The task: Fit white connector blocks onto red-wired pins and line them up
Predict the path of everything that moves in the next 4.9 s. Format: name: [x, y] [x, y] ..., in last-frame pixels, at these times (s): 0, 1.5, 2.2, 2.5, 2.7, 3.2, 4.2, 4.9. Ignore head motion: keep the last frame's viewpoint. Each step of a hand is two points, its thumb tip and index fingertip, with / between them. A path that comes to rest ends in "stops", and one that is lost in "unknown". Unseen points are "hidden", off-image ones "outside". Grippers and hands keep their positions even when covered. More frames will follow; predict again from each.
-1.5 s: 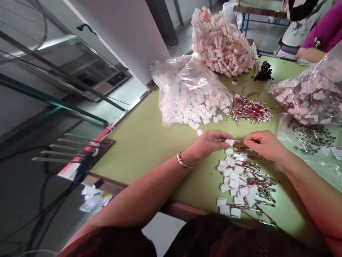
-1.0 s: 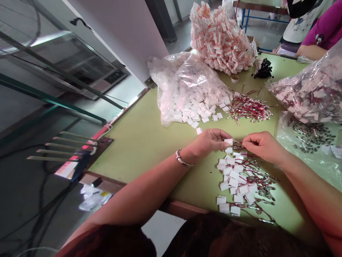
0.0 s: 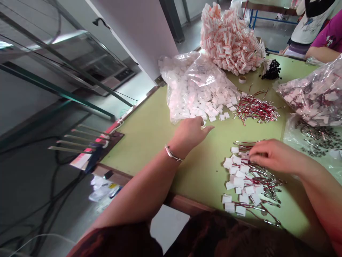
white connector block: [204, 126] [238, 141] [244, 157] hidden hidden hidden hidden hidden
white connector block: [212, 119] [212, 119] [212, 119] [206, 121] [208, 122] [231, 134] [238, 144] hidden
red wire with metal pins: hidden [246, 144] [252, 157] hidden hidden hidden hidden hidden
left hand: [212, 126]/[203, 129] [240, 141]/[239, 139] [202, 115]/[198, 121] [207, 123]/[208, 120] [208, 124]/[209, 120] [235, 131]/[237, 133] [242, 141]/[239, 142] [217, 121]/[214, 119]
right hand: [251, 157]/[250, 163] [242, 147]/[249, 153] [245, 154]/[246, 158] [247, 146]/[247, 149] [249, 143]/[249, 146] [244, 148]/[246, 153] [245, 145]/[246, 150] [249, 153]/[249, 159]

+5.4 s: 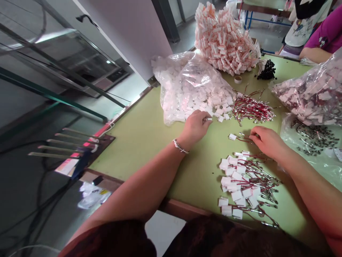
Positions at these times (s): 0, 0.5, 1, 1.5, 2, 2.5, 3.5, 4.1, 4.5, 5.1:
bunch of red wires with white connectors: [246, 184] [246, 184] [246, 184] [246, 184] [246, 184] [246, 184] [246, 184] [246, 184] [246, 184] [238, 195]
white connector block: [209, 119] [231, 135] [235, 142] hidden hidden hidden hidden hidden hidden hidden
white connector block: hidden [221, 119] [221, 119] [221, 119] [221, 120] [228, 125] [236, 136] [241, 143] [243, 141] hidden
red wire with metal pins: [250, 136] [242, 139] [242, 142] hidden hidden hidden hidden hidden hidden hidden
red wire with metal pins: hidden hidden hidden hidden [250, 137] [250, 132] [243, 141] [245, 145] [252, 142] hidden
left hand: [211, 121]/[211, 120] [232, 132]/[233, 132] [240, 144]/[236, 143] [227, 122]/[222, 118] [220, 122]/[222, 117] [227, 126]/[230, 123] [235, 136]/[237, 134] [243, 144]/[241, 142] [234, 138]/[238, 127] [242, 162]/[248, 157]
right hand: [251, 136]/[252, 139] [244, 142]/[243, 147] [245, 145]/[245, 151] [241, 167]/[246, 175] [251, 137]/[251, 140] [250, 136]/[250, 139] [243, 146]/[246, 153] [242, 146]/[246, 152] [250, 141]/[247, 145] [251, 217]/[235, 177]

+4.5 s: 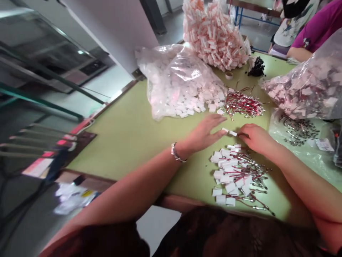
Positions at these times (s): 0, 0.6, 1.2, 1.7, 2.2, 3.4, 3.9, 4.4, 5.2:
bunch of red wires with white connectors: [237, 175] [228, 184] [226, 166] [303, 134] outside hidden hidden hidden hidden
red wire with white connector: hidden hidden hidden [237, 178] [237, 178] [237, 178] [237, 178] [236, 181] [242, 151]
red wire with white connector: hidden hidden [222, 195] [268, 190] outside outside outside [334, 184] hidden
clear bag of wired connectors: [305, 86] [305, 86] [305, 86] [305, 86] [323, 75] [326, 76] [317, 87] stops
left hand: [224, 131]/[227, 120] [231, 153]/[237, 149] [224, 131]/[228, 133] [289, 97]/[291, 100] [326, 99]/[324, 104] outside [318, 116]/[319, 113] [235, 191]/[242, 160] [237, 157]/[237, 158]
right hand: [240, 134]/[237, 138] [241, 204]/[225, 168] [239, 176]/[229, 150] unknown

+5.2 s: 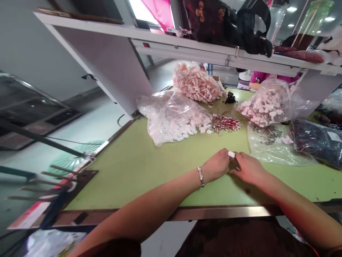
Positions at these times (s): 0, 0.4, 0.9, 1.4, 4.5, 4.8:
red wire with white connector: [232, 155] [277, 133] hidden hidden hidden hidden
pile of red wires with metal pins: [226, 124] [226, 124] [226, 124] [226, 124] [228, 136] [229, 135]
left hand: [229, 161]/[230, 163] [226, 153]/[229, 147] [222, 158]/[227, 159] [223, 156]/[227, 158] [224, 119]/[227, 115] [218, 135]/[227, 132]
right hand: [234, 166]/[235, 161] [273, 134]/[273, 140] [308, 91]/[307, 96] [316, 97]/[316, 101] [227, 118]/[227, 120] [239, 138]/[242, 142]

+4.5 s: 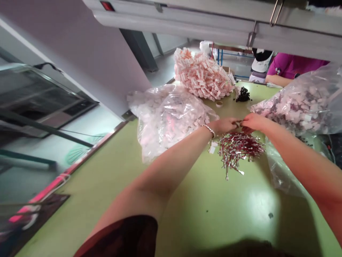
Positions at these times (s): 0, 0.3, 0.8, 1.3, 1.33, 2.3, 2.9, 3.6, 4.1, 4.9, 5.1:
pile of red wires with metal pins: [239, 146] [243, 149] [240, 139] stops
red wire with metal pins: hidden hidden hidden hidden hidden [240, 167] [247, 166] [249, 179] [246, 193] stops
left hand: [237, 126]/[241, 120] [229, 154]/[242, 150] [245, 157]/[243, 157] [251, 159]/[251, 160] [251, 159]/[251, 161] [236, 174]/[235, 173] [247, 168]/[247, 170] [250, 178]/[249, 185] [239, 158]/[240, 157] [241, 168]/[242, 170] [244, 173]/[244, 170]
right hand: [240, 125]/[240, 128] [258, 159]/[262, 166] [299, 156]/[299, 161] [296, 159]/[292, 155] [295, 160]/[291, 156] [281, 161]/[283, 162] [282, 161]/[283, 161] [255, 180]/[256, 181] [263, 176]/[259, 178] [272, 161]/[273, 163] [274, 167]/[272, 166]

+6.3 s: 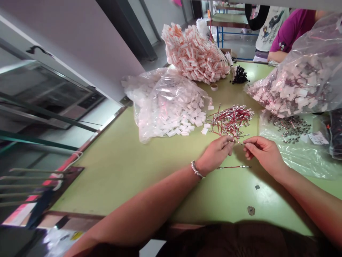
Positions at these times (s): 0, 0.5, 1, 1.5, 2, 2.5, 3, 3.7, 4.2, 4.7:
red wire with metal pins: [234, 142] [234, 146] [235, 147] [232, 152] [232, 162] stops
red wire with metal pins: hidden hidden hidden hidden hidden [224, 140] [234, 136] [235, 145] [235, 145] [234, 157]
left hand: [234, 144]/[235, 147] [237, 149]/[233, 159] [237, 150]/[233, 160] [231, 145]/[228, 147] [213, 132]/[214, 136] [227, 141]/[229, 142] [231, 137]/[235, 138] [235, 145]/[232, 154] [235, 148]/[232, 156] [240, 160]/[234, 160]
right hand: [246, 144]/[243, 144] [244, 145]/[242, 146] [242, 149]/[242, 150] [242, 154]/[243, 158] [293, 125]/[292, 127] [281, 128]/[282, 121] [273, 133]/[266, 131] [238, 145]/[240, 150] [240, 146]/[242, 151] [244, 138]/[244, 141]

